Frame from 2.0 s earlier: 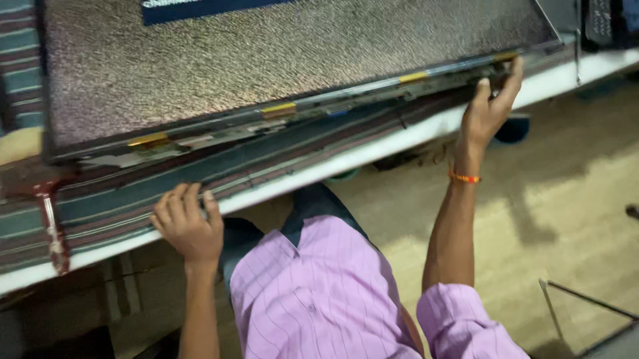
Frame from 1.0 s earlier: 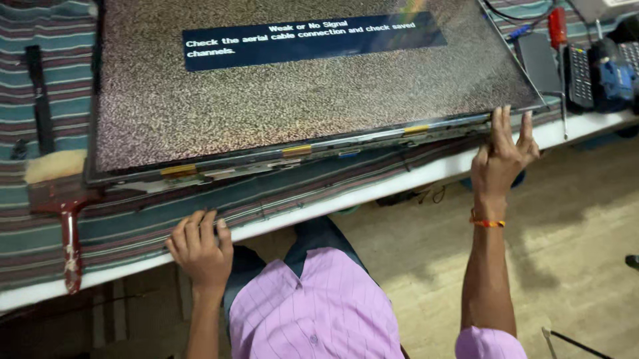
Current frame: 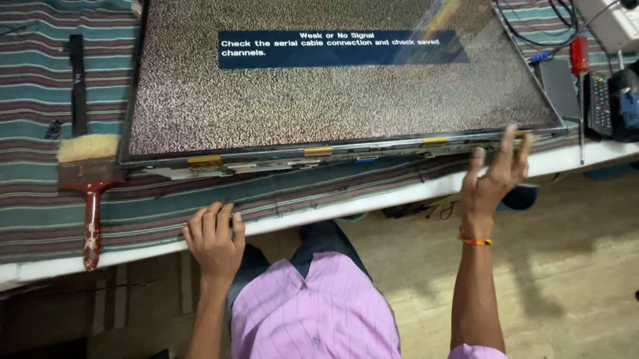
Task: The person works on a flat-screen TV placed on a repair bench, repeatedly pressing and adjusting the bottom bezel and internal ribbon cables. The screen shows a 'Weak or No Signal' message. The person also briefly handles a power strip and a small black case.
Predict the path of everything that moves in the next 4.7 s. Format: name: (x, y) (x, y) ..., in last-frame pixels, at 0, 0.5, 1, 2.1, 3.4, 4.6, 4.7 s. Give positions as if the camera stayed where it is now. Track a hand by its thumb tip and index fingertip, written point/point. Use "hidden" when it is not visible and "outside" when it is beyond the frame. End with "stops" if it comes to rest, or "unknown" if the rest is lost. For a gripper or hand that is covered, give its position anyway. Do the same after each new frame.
flat-screen TV panel: (334, 65) (334, 65) (334, 65) (316, 72) (302, 74) (292, 77) (288, 76)
left hand: (238, 214)/(229, 204) (233, 215)/(227, 207) (234, 215)/(228, 206) (226, 164)/(124, 129) (224, 159)/(134, 138) (214, 156)/(134, 138) (193, 157)/(130, 139)
right hand: (474, 150)/(511, 124) (430, 141)/(456, 106) (327, 167)/(346, 121) (320, 153)/(332, 123) (322, 151)/(336, 125) (329, 151)/(343, 124) (329, 152)/(343, 124)

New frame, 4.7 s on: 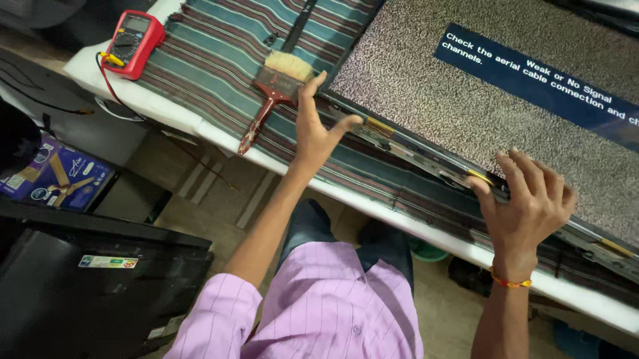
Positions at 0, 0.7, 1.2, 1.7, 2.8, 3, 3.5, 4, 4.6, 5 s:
flat-screen TV panel: (509, 95) (509, 97) (513, 98) (521, 97) (522, 103) (521, 104) (520, 105) (519, 105) (523, 104) (520, 100)
left hand: (357, 116)/(322, 75) (343, 90)/(328, 89) (322, 69)/(312, 90) (354, 102)/(322, 67) (377, 118)/(342, 77) (376, 116)/(341, 75) (374, 116)/(343, 77) (371, 113)/(343, 78) (363, 108)/(344, 79) (390, 123)/(337, 75)

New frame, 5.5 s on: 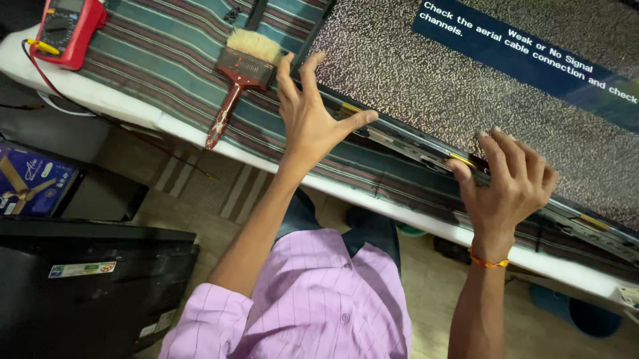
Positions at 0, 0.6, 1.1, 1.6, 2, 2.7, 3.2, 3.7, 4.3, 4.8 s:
flat-screen TV panel: (494, 78) (492, 79) (493, 77) (495, 77) (501, 76) (501, 80) (519, 89) (545, 118) stops
left hand: (374, 117)/(317, 55) (372, 113)/(324, 68) (363, 108)/(322, 74) (353, 100)/(321, 74) (345, 97)/(323, 74) (356, 114)/(314, 71) (351, 115)/(310, 71) (316, 127)/(282, 98) (317, 135)/(305, 128) (322, 148)/(310, 138)
right hand: (448, 164)/(482, 146) (449, 166)/(481, 148) (449, 165)/(481, 147) (447, 161)/(481, 143) (446, 159)/(481, 140) (444, 158)/(478, 144) (441, 156)/(476, 139) (407, 209)/(439, 184) (401, 215)/(414, 203) (394, 209)/(403, 200)

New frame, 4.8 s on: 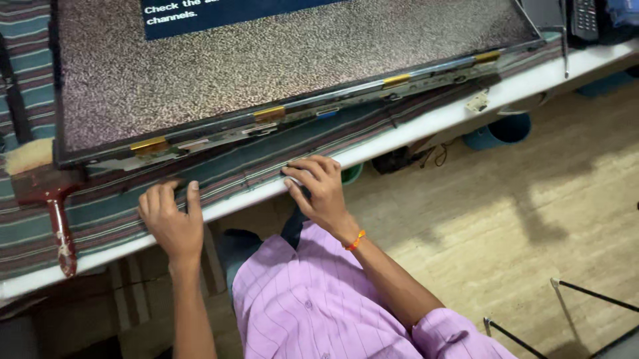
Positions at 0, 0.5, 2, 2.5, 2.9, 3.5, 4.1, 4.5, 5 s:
left hand: (195, 184)/(179, 185) (190, 185)/(182, 185) (188, 199)/(184, 195) (206, 182)/(207, 180) (247, 151)/(254, 140) (248, 150)/(255, 136) (245, 127)/(252, 137) (238, 130)/(246, 140) (230, 129)/(237, 141)
right hand: (287, 182)/(286, 170) (277, 176)/(276, 167) (276, 200)/(285, 181) (366, 124)/(365, 114) (384, 112)/(381, 104) (393, 103)/(388, 97) (378, 97)/(379, 99) (378, 95)/(376, 101) (376, 97)/(373, 102)

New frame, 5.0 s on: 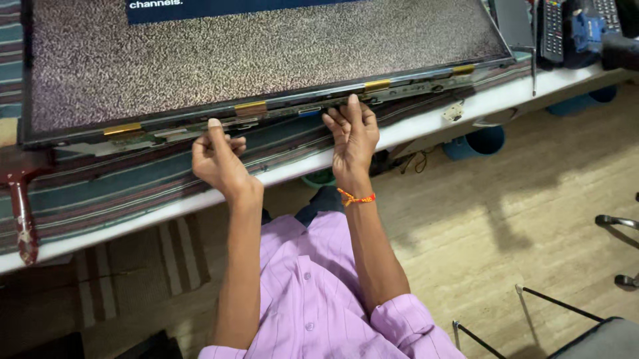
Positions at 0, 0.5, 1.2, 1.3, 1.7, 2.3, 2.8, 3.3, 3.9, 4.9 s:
flat-screen TV panel: (260, 50) (255, 50) (258, 49) (260, 46) (258, 45) (263, 47) (272, 36) (274, 42) (273, 44) (271, 62)
left hand: (212, 122)/(219, 135) (209, 123)/(217, 135) (206, 121)/(215, 136) (206, 121)/(215, 136) (205, 121)/(214, 137) (204, 123)/(215, 137) (214, 122)/(223, 137) (214, 121)/(222, 136) (222, 121)/(228, 132) (275, 121)/(278, 126)
right hand: (359, 101)/(356, 105) (420, 88)/(415, 96) (418, 85)/(413, 92) (418, 84)/(413, 91) (418, 85)/(412, 89) (419, 89)/(414, 92) (422, 85)/(419, 91) (424, 84)/(418, 91) (429, 84)/(423, 91) (432, 91)/(421, 96)

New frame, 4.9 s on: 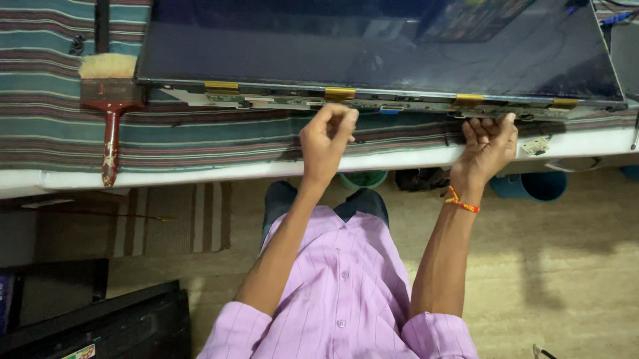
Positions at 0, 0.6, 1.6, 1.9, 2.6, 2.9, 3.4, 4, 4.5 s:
left hand: (349, 112)/(349, 117) (348, 111)/(349, 112) (342, 113)/(340, 117) (371, 131)/(370, 130) (421, 134)/(422, 113) (421, 135)/(423, 114) (423, 137)/(423, 114) (423, 138)/(424, 115) (426, 146)/(428, 135)
right hand: (514, 118)/(499, 121) (507, 124)/(493, 125) (521, 124)/(494, 114) (519, 125)/(494, 115) (517, 132)/(493, 122) (518, 134)/(495, 126) (516, 134)/(494, 125) (512, 130)/(493, 126) (510, 130)/(491, 126)

